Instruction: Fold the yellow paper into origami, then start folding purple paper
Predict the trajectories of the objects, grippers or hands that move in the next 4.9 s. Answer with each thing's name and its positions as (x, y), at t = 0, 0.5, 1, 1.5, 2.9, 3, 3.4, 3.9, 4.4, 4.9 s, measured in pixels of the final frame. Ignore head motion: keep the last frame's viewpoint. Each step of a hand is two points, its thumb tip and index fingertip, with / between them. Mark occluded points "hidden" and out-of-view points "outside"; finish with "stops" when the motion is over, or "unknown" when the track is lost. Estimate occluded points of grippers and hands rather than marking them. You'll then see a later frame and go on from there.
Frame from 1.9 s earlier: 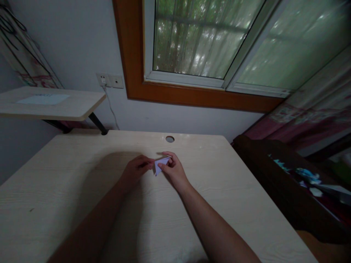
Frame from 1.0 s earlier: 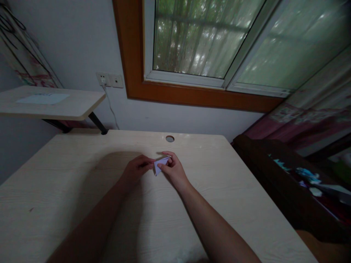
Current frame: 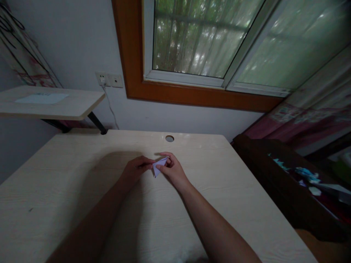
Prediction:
left hand: (152, 166)/(154, 163) (152, 167)/(154, 162) (153, 167)/(152, 166) (153, 168)/(152, 169) (151, 167)/(149, 168) (150, 166)/(148, 168) (150, 164)/(148, 167) (151, 167)/(150, 168) (152, 167)/(152, 164) (152, 166)/(154, 163)
right hand: (157, 167)/(160, 155) (157, 167)/(160, 156) (157, 166)/(161, 156) (159, 165)/(162, 155) (167, 157)/(172, 151) (169, 156)/(172, 151) (165, 158)/(163, 153) (157, 165)/(158, 167) (160, 163)/(159, 163) (160, 162)/(158, 163)

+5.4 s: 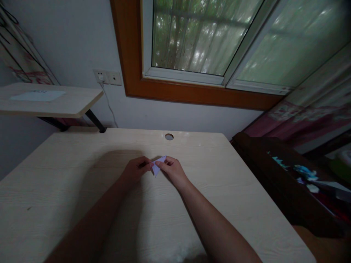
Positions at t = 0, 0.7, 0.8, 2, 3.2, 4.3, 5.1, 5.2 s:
folded purple paper: (157, 164) (154, 161) (155, 161) (148, 155) (156, 162) stops
left hand: (152, 165)/(151, 167) (149, 161)/(148, 165) (150, 161)/(148, 165) (143, 155)/(143, 158) (151, 163)/(150, 166) (150, 164)/(153, 159) stops

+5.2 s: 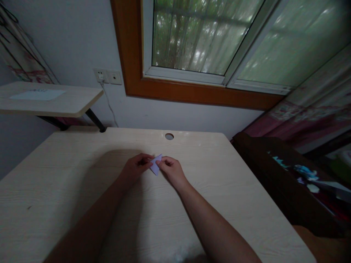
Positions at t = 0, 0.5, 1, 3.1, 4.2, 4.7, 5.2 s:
folded purple paper: (155, 164) (151, 167) (153, 163) (154, 156) (155, 161) stops
left hand: (152, 164)/(152, 159) (150, 163)/(151, 157) (149, 160)/(147, 152) (147, 160)/(145, 160) (153, 166)/(155, 156) (153, 166)/(155, 155) (151, 164)/(152, 156)
right hand: (157, 162)/(156, 164) (153, 168)/(153, 169) (158, 162)/(156, 163) unknown

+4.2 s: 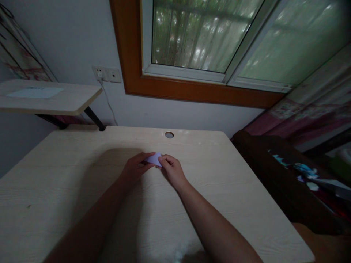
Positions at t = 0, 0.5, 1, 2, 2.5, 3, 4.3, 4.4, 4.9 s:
folded purple paper: (155, 159) (155, 158) (154, 159) (156, 160) (152, 154) (152, 154) (157, 153) (158, 152) (154, 156)
left hand: (153, 164)/(155, 154) (153, 164)/(155, 154) (151, 162)/(152, 155) (150, 162)/(151, 154) (147, 156)/(145, 149) (146, 156)/(144, 148) (144, 154)/(140, 144) (140, 152)/(136, 143) (149, 160)/(147, 161)
right hand: (160, 158)/(159, 165) (161, 157)/(159, 164) (159, 159)/(158, 165) (155, 164)/(155, 166) (159, 161)/(158, 161) (158, 159)/(157, 157) (159, 159)/(159, 162) (160, 159)/(160, 161) (157, 161)/(157, 162)

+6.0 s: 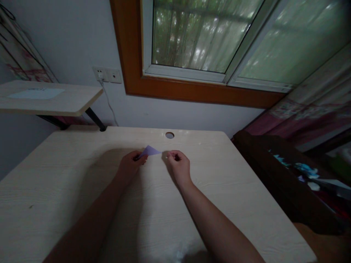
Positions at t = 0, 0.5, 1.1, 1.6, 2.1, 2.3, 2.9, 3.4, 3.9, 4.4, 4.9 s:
folded purple paper: (150, 151) (153, 157) (156, 155) (159, 151) (157, 159) (157, 160) (149, 151) (154, 154) (155, 152) stops
left hand: (147, 156)/(145, 160) (151, 162)/(148, 164) (149, 160)/(147, 161) (143, 153)/(142, 153) (152, 162)/(149, 164) (152, 163)/(149, 166) (147, 158)/(144, 162) (150, 160)/(147, 163) (146, 156)/(145, 159) stops
right hand: (168, 155)/(167, 155) (157, 161)/(156, 163) (159, 159)/(159, 161) (164, 155)/(162, 158) (156, 163)/(156, 163) (156, 164)/(156, 164) (166, 155)/(165, 155) (160, 159)/(158, 162) (163, 156)/(161, 160) (166, 155)/(163, 159) (168, 154)/(164, 157)

